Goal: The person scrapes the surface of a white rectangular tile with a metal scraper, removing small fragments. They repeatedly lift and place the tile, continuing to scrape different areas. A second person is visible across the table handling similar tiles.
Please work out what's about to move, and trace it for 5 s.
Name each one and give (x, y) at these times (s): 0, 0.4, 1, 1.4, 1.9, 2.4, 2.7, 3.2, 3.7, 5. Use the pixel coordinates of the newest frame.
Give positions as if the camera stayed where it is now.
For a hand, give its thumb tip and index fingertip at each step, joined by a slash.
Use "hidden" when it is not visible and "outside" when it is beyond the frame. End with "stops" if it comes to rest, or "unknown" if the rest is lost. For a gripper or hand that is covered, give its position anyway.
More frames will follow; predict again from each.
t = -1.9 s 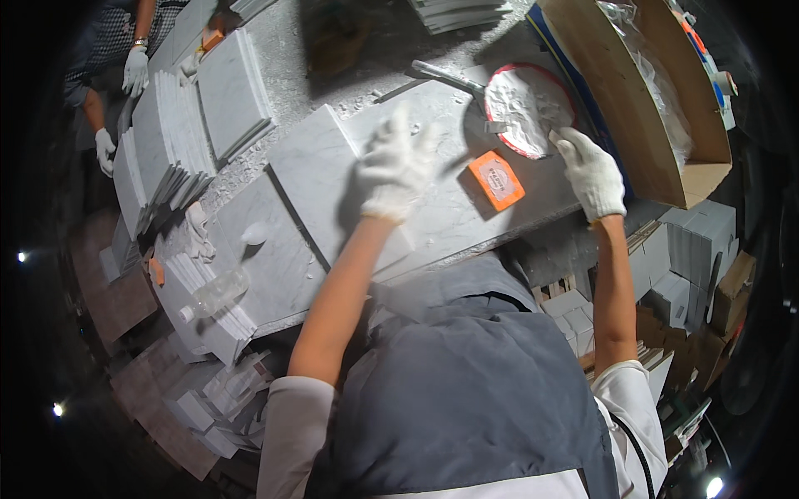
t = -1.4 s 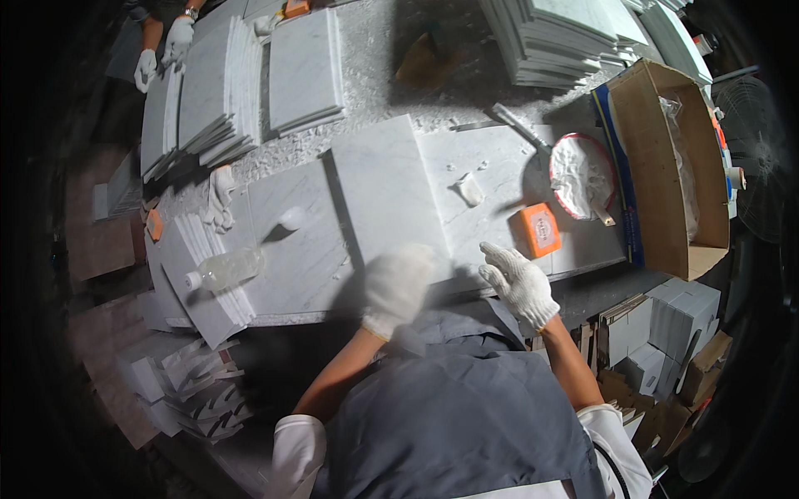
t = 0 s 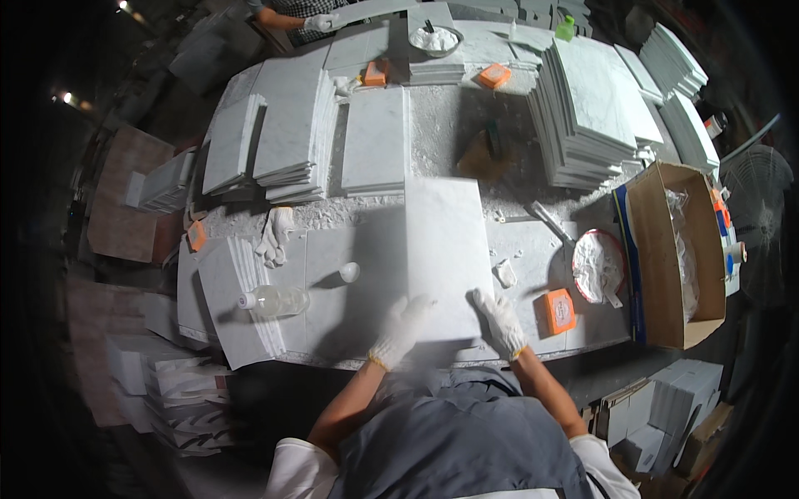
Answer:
white marble tile: (448, 257) (452, 164) (437, 133) (435, 135) stops
left hand: (423, 297)/(427, 299) (424, 271)/(409, 256) (448, 291)/(444, 279) (452, 288)/(443, 273) stops
right hand: (475, 294)/(468, 299) (472, 192)/(468, 200) (452, 159)/(453, 162) (452, 158)/(453, 165) (457, 159)/(457, 168) (463, 155)/(463, 163) (467, 158)/(465, 167) (470, 165)/(472, 162) (472, 151)/(476, 162) (472, 150)/(469, 164)

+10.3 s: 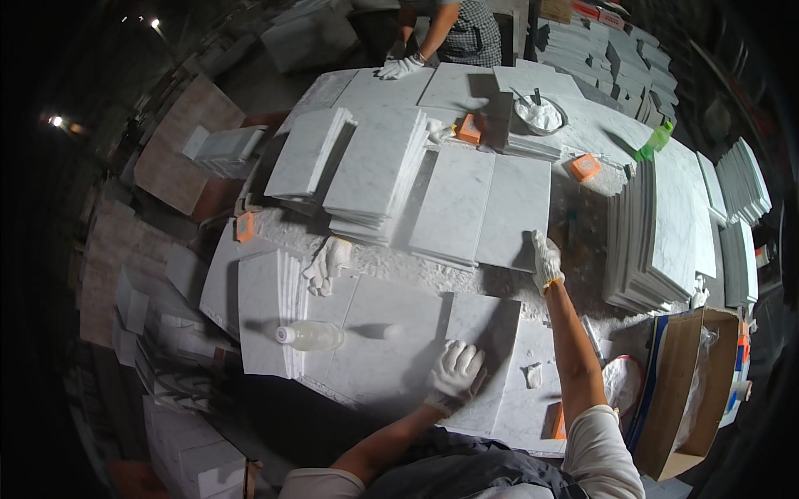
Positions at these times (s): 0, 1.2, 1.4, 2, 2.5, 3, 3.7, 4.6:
white marble tile: (514, 212) (456, 204) stops
white marble tile: (483, 343) (483, 343) (483, 343) (483, 343) (483, 343) (473, 360) (468, 360) (234, 309)
left hand: (479, 364)/(478, 351) (489, 371)/(487, 352) (477, 364)/(479, 349) (486, 419)/(501, 398) (497, 381)/(511, 356) (430, 404)/(425, 386) (441, 381)/(421, 366) (213, 369)/(222, 347)
right hand: (533, 231)/(530, 236) (480, 276)/(479, 278) (513, 361)/(513, 353) (535, 412)/(526, 417) (527, 455)/(517, 457) (493, 430)/(504, 419) (479, 430)/(482, 426) (508, 415)/(502, 405)

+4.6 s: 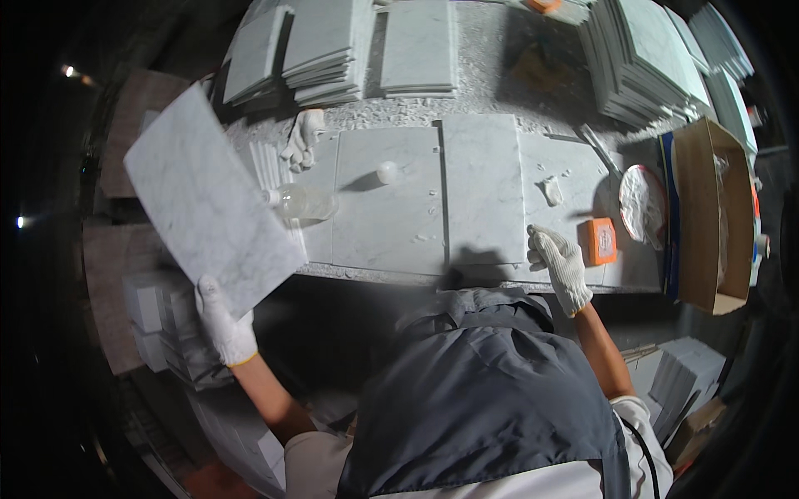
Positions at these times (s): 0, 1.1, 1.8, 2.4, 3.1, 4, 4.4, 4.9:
white marble tile: (212, 203) (246, 228) stops
left hand: (203, 278)/(212, 257) (309, 289)/(298, 277) (460, 266)/(441, 243) (433, 229)/(437, 230) (441, 242)/(453, 242) (476, 251)/(462, 233) (473, 259)/(458, 235) (459, 246)/(461, 240)
right hand: (539, 237)/(528, 231) (461, 148)/(468, 121) (507, 274)/(521, 241) (523, 257)/(525, 233) (451, 136)/(458, 118) (541, 247)/(523, 249) (520, 241)/(510, 240) (514, 225)/(498, 228)

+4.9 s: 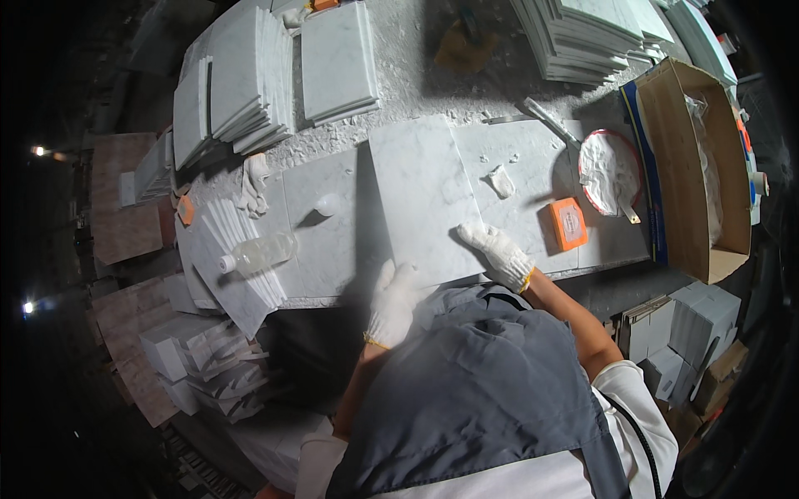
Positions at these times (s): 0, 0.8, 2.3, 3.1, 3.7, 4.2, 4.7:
white marble tile: (426, 201) (397, 161) (310, 70) stops
left hand: (408, 265)/(414, 254) (399, 265)/(392, 252) (410, 258)/(424, 262) (401, 312)/(407, 305) (357, 339)/(361, 328) (367, 345)/(369, 334) (346, 354)/(354, 348)
right hand: (463, 229)/(452, 232) (445, 235)/(443, 230) (364, 145)/(363, 153) (505, 178)/(501, 174) (381, 265)/(374, 241) (388, 302)/(375, 293) (253, 100)/(241, 71)

